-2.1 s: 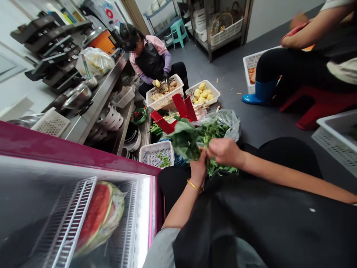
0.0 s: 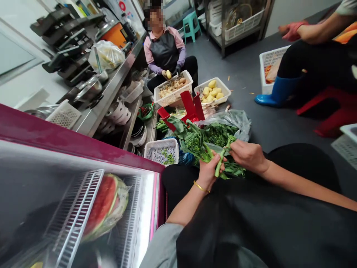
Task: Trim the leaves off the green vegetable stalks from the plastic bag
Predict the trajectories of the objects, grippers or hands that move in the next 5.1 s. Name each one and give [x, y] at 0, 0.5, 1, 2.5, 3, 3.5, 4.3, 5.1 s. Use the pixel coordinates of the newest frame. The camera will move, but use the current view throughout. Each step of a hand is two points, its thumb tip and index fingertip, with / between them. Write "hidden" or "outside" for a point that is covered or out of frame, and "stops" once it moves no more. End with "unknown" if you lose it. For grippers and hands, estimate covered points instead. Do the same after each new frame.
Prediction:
bunch of leafy green stalks: [204, 150] [203, 147] [219, 144] [202, 147] [201, 149] [202, 148] [204, 147] [222, 145]
left hand: [220, 154]/[216, 156] [224, 154]/[221, 155] [231, 152]/[229, 153] [213, 150]/[215, 152] [211, 150]/[208, 150] [210, 150]/[212, 153] [212, 152]/[214, 152] [223, 152]/[236, 160]
right hand: [229, 147]/[234, 153] [226, 165]/[223, 158] unknown

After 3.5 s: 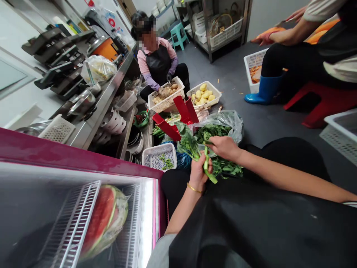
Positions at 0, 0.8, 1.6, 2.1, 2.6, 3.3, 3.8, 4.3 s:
bunch of leafy green stalks: [196, 150] [198, 149] [215, 146] [196, 150] [199, 151] [203, 152] [203, 151] [201, 150]
left hand: [204, 152]/[206, 154] [205, 154]/[208, 153] [216, 153]/[229, 159] [199, 151]/[202, 158] unknown
right hand: [203, 146]/[209, 150] [208, 148]/[214, 155] [315, 111]/[293, 131] [210, 162]/[211, 164] [212, 167]/[215, 168] [213, 150]/[219, 156] [215, 152]/[220, 161] [214, 167]/[217, 169]

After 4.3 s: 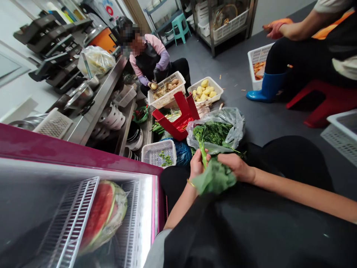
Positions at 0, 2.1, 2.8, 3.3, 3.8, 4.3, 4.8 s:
bunch of leafy green stalks: [202, 147] [201, 150] [204, 150] [207, 149] [206, 150] [204, 153] [203, 156]
left hand: [202, 149]/[208, 152] [203, 150]/[204, 150] [203, 149]/[210, 155] [210, 152]/[209, 154] [211, 153]/[204, 148] [207, 151]/[201, 145] [204, 154]/[200, 149]
right hand: [215, 165]/[218, 167] [218, 155]/[221, 153] [206, 141]/[212, 146] [207, 144]/[215, 148] [208, 146]/[213, 148] [208, 153]/[214, 156] [199, 148]/[202, 149]

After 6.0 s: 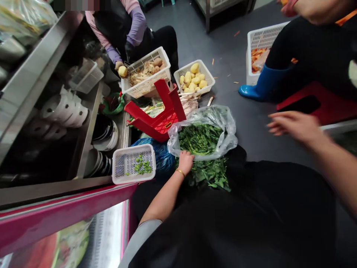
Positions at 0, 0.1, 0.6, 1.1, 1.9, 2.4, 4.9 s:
bunch of leafy green stalks: hidden hidden hidden hidden [173, 133] [170, 129] [208, 131]
clear plastic bag of greens: [202, 135] [203, 134] [200, 132] [202, 134] [209, 146] stops
left hand: [193, 159]/[193, 161] [198, 161]/[198, 162] [200, 160]/[201, 162] [202, 162]/[204, 163] [172, 131]/[190, 128] unknown

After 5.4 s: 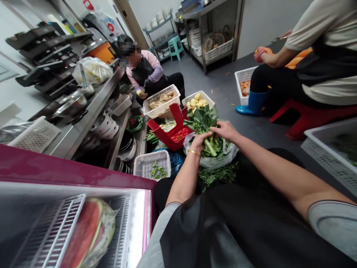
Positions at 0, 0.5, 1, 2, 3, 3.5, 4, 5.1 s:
bunch of leafy green stalks: [204, 130] [190, 157] [183, 154] [175, 160] [181, 158] [183, 158] [185, 158] [204, 152]
left hand: [214, 132]/[212, 131] [197, 161]/[198, 163] [199, 162]/[196, 159] [190, 165]/[186, 163] [198, 167]/[194, 163] unknown
right hand: [208, 128]/[211, 128] [205, 143]/[208, 142] [202, 152]/[208, 148] unknown

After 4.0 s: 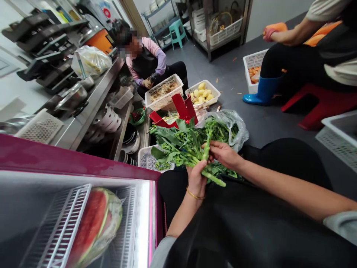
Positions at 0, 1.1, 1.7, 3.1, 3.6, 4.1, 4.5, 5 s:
bunch of leafy green stalks: [189, 149] [210, 142] [186, 149] [187, 147] [188, 148] [187, 148] [191, 150] [190, 149]
left hand: [206, 162]/[204, 158] [225, 158]/[221, 156] [208, 157]/[204, 155] [203, 158]/[201, 155] [201, 159]/[201, 157] [199, 160]/[201, 157] [206, 163]/[205, 158] [212, 162]/[208, 161]
right hand: [211, 142]/[206, 145] [271, 129]/[256, 134] [212, 167]/[213, 169] [211, 159]/[217, 165] unknown

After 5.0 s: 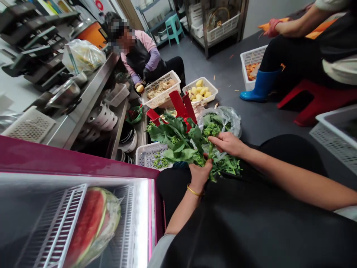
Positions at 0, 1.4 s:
bunch of leafy green stalks: [190, 145] [209, 138]
left hand: [211, 159]/[208, 157] [225, 158]/[223, 154]

